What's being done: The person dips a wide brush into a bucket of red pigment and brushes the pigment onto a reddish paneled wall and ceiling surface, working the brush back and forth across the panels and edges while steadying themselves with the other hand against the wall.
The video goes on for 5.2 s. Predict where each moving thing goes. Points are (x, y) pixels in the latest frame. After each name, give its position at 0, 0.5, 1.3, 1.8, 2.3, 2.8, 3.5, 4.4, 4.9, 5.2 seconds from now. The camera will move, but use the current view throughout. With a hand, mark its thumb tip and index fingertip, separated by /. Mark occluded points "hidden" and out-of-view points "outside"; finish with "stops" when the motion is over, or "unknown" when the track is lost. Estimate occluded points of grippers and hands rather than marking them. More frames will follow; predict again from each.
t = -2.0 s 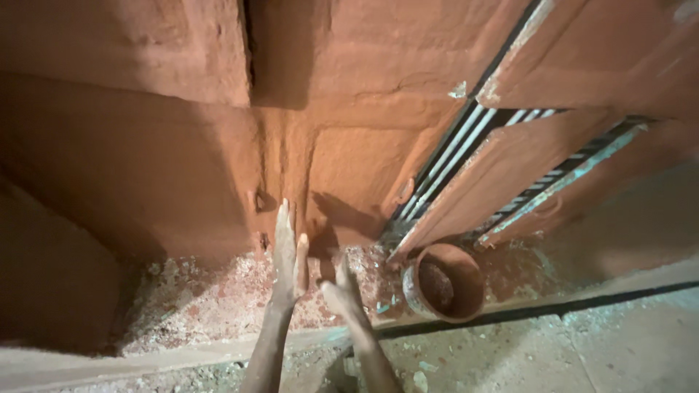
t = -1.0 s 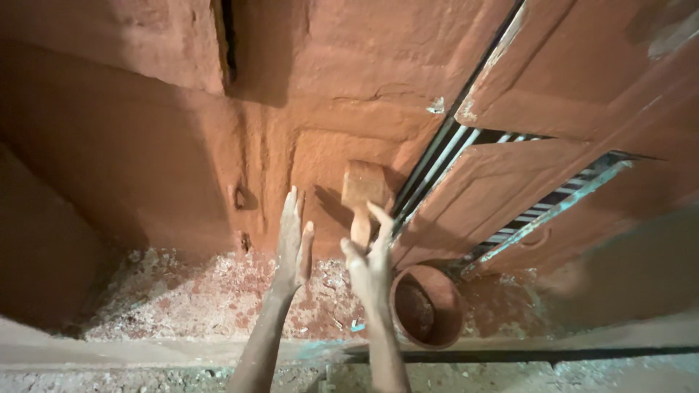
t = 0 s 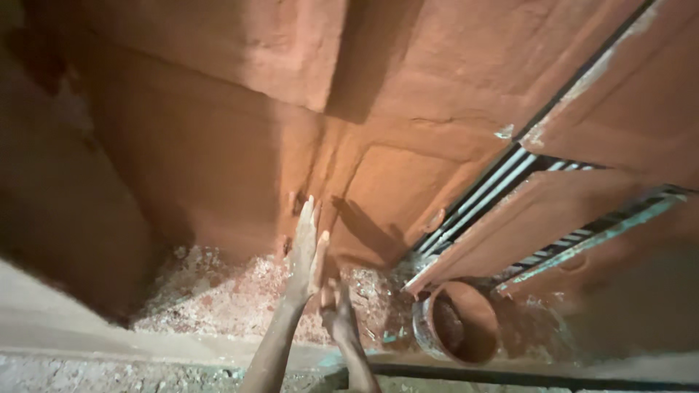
wide paint brush: (330, 275) (369, 207) (361, 218) (359, 229) (366, 251) (411, 357) (449, 338) (434, 316) (434, 307) (426, 320)
left hand: (325, 233)/(314, 204) (320, 231)/(309, 201) (325, 231)/(315, 200) (327, 229)/(317, 199) (335, 231)/(326, 200) (381, 290)/(383, 258) (426, 367)/(418, 318) (427, 373)/(420, 318) (425, 374)/(420, 317) (419, 371)/(415, 316)
right hand: (318, 316)/(337, 281) (357, 250)/(378, 212) (348, 270)/(371, 233) (349, 273)/(369, 236) (349, 298)/(373, 264) (383, 392)/(413, 371) (443, 365)/(462, 342) (442, 331)/(442, 332) (445, 311)/(446, 316) (426, 334)/(427, 337)

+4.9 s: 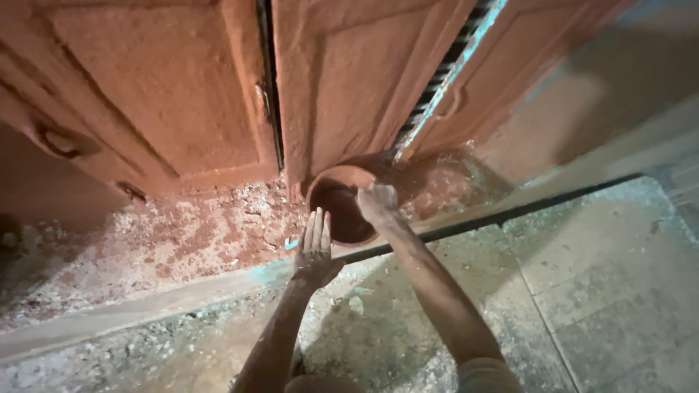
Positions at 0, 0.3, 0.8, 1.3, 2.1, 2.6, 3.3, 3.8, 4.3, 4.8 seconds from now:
wide paint brush: (352, 196) (345, 211) (348, 204) (336, 216) (231, 166) (260, 94) (155, 77) (163, 120) (276, 112) (116, 165)
left hand: (347, 262)/(325, 214) (343, 260)/(323, 214) (340, 262)/(320, 216) (339, 262)/(329, 226) (194, 181)/(165, 148) (123, 143)/(86, 106) (111, 142)/(69, 104) (100, 163)/(71, 124) (132, 171)/(112, 131) (89, 191)/(62, 145)
right hand: (362, 196)/(366, 201) (348, 225)/(350, 227) (356, 211)/(358, 212) (342, 226)/(351, 229) (252, 230)/(260, 204) (267, 160)/(280, 117) (183, 144)/(193, 98) (161, 180)/(180, 119) (268, 172)/(288, 126) (155, 226)/(151, 173)

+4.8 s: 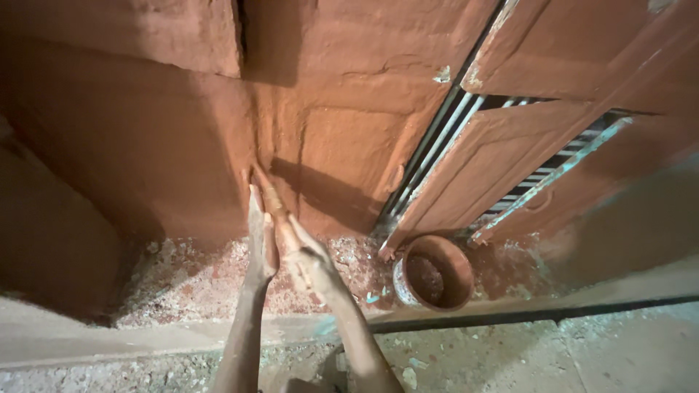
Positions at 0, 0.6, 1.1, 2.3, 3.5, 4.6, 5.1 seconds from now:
wide paint brush: (273, 202) (312, 209) (311, 151) (329, 264) (415, 283) (428, 269) (415, 253)
left hand: (263, 218)/(251, 181) (280, 218)/(271, 189) (282, 222)/(275, 192) (281, 253)/(272, 225) (404, 333)/(392, 289) (410, 327)/(400, 291) (326, 268)/(311, 242)
right hand: (288, 255)/(292, 212) (317, 256)/(326, 220) (318, 218)/(325, 167) (323, 308)/(334, 280) (421, 286)/(428, 297) (459, 290)/(454, 283) (406, 301)/(419, 279)

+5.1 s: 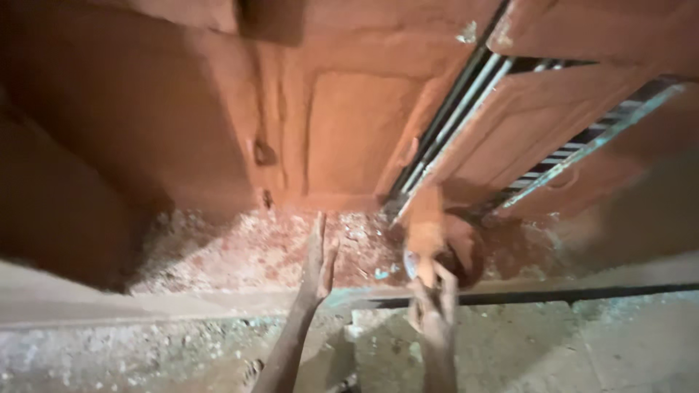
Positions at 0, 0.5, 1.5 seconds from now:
wide paint brush: (426, 231) (315, 138) (271, 165)
left hand: (334, 244)/(319, 217) (259, 181)/(238, 151) (224, 178)/(206, 143)
right hand: (415, 279)/(430, 258) (325, 191)/(333, 173) (273, 218)/(279, 185)

